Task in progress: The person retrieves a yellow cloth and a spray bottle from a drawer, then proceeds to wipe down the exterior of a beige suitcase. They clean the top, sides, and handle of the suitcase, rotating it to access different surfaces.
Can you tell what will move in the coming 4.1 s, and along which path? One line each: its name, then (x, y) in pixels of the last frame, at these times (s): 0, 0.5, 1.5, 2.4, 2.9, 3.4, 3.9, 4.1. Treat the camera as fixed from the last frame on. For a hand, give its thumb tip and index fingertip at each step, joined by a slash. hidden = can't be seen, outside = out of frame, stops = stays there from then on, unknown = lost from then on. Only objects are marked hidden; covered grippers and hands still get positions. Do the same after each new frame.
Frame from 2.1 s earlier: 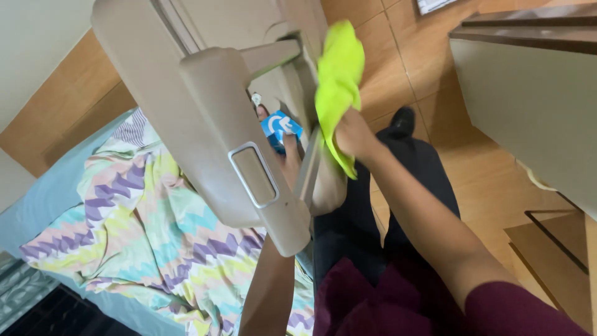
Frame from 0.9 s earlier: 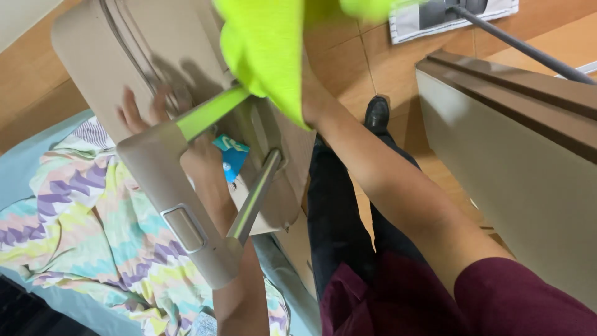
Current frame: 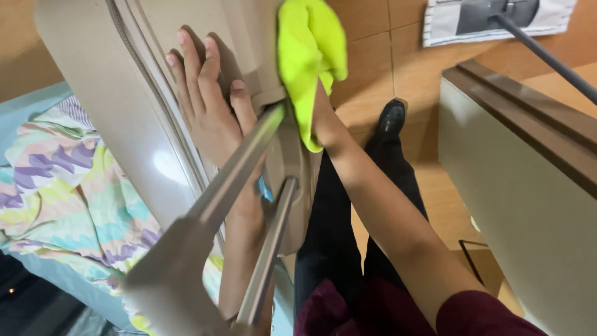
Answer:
neon yellow cloth: (308, 58) (304, 51) (332, 225) outside outside outside outside outside
beige hard-shell suitcase: (191, 117) (213, 89) (186, 163) stops
left hand: (232, 83)/(209, 42) (233, 75)/(212, 46) (127, 137)/(126, 114) outside/(370, 307) outside outside outside outside
right hand: (292, 73)/(291, 43) (292, 35)/(279, 25) (330, 181)/(314, 182) outside outside outside outside unknown

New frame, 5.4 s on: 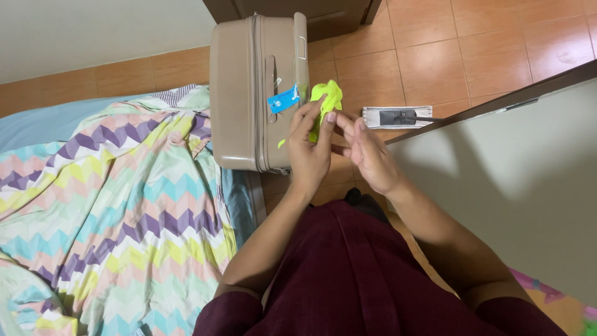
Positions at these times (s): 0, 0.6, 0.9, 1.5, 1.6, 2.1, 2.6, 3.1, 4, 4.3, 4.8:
neon yellow cloth: (326, 101) (308, 127) (342, 71) (358, 146) (384, 118) (316, 134) (306, 130) (309, 99) (311, 129) (306, 110) (317, 75)
beige hard-shell suitcase: (258, 93) (258, 93) (258, 93) (258, 93) (258, 93) (273, 100) (281, 96) (274, 66) (275, 57) (274, 66) (279, 56)
left hand: (327, 116)/(322, 100) (253, 117)/(262, 113) (243, 52)/(270, 39) (293, 138)/(291, 135) (279, 108)/(280, 108) (296, 106)/(290, 92) (294, 100)/(282, 81) (294, 65)/(287, 48) (296, 64)/(286, 51) (292, 68)/(282, 55) (304, 60)/(299, 48)
right hand: (367, 118)/(335, 108) (352, 143)/(354, 130) (447, 40)/(415, 43) (374, 143)/(363, 134) (378, 126)/(374, 117) (309, 146)/(314, 138) (308, 126)/(299, 129) (309, 85)/(301, 90) (309, 120)/(302, 128) (308, 107)/(304, 106) (319, 85)/(310, 88)

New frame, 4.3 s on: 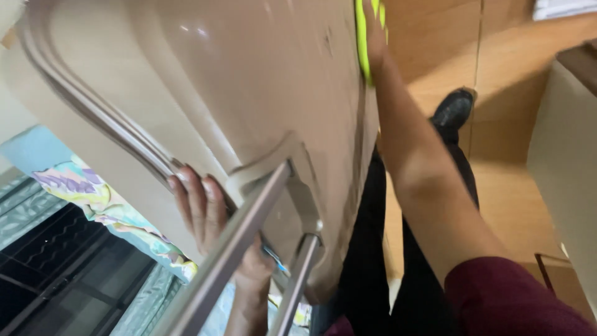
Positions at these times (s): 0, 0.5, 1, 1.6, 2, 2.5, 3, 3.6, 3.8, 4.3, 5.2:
neon yellow cloth: (364, 33) (350, 104) (372, 182) (266, 188) outside outside outside outside outside outside outside
beige hard-shell suitcase: (219, 126) (201, 178) (188, 258) (186, 232) (70, 153) (4, 24) outside outside outside outside outside
left hand: (246, 211)/(207, 174) (264, 222)/(238, 180) (226, 255)/(216, 221) (200, 258)/(152, 245) (142, 201)/(81, 188) (124, 114)/(67, 122) outside outside outside outside outside
right hand: (367, 31)/(361, 13) (351, 160)/(335, 130) (376, 195)/(358, 172) (236, 200)/(253, 165) outside outside outside outside outside outside outside

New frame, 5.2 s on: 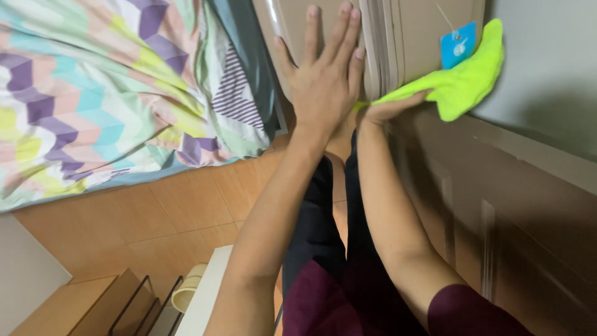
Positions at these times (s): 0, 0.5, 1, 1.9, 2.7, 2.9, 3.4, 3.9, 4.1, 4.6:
neon yellow cloth: (462, 82) (464, 62) (460, 47) hidden hidden outside outside (465, 23) (465, 35) outside
beige hard-shell suitcase: (378, 45) (364, 28) (356, 11) outside outside outside outside outside outside outside
left hand: (357, 50)/(354, 12) (361, 36)/outside (364, 38)/(366, 4) (352, 51)/(353, 19) (347, 57)/(350, 29) (345, 63)/(349, 36) (349, 19)/outside (377, 46)/(378, 5) (380, 46)/(379, 14) (385, 66)/(383, 23)
right hand: (429, 95)/(424, 72) (442, 71)/(433, 44) (497, 30)/(481, 12) unknown

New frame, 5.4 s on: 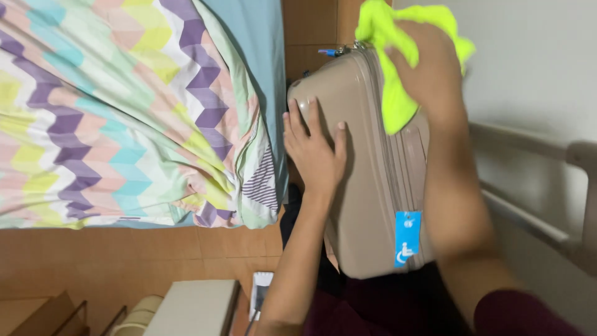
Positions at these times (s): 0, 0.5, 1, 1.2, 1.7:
neon yellow cloth: (406, 51) (377, 44) (402, 59) (394, 177) (355, 269)
left hand: (342, 133)/(317, 106) (344, 122)/(313, 98) (344, 129)/(316, 104) (370, 197)/(341, 154) (365, 281)/(364, 252)
right hand: (387, 48)/(399, 22) (367, 46)/(376, 37) (417, 42)/(427, 32) (435, 176)/(410, 153) (563, 203)/outside

